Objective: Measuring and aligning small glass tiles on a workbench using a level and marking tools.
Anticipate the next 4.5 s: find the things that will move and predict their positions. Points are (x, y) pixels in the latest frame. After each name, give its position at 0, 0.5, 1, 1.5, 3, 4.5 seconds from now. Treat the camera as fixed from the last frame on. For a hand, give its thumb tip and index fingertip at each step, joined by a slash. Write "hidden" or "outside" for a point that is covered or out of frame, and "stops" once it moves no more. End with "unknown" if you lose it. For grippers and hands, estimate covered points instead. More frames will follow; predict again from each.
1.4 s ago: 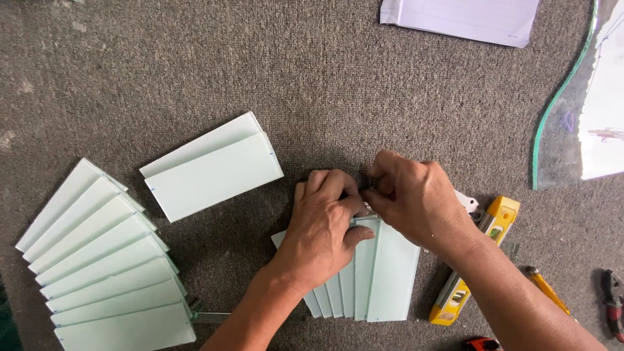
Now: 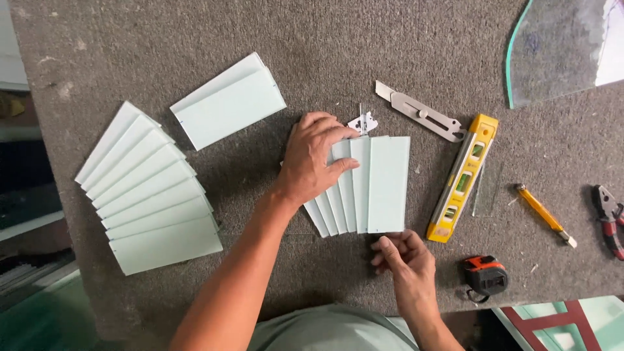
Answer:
right hand: (383, 241)/(386, 241) (385, 229)/(393, 226) (385, 228)/(394, 226) (409, 224)/(403, 226) (453, 204)/(484, 195) (398, 239)/(406, 246)

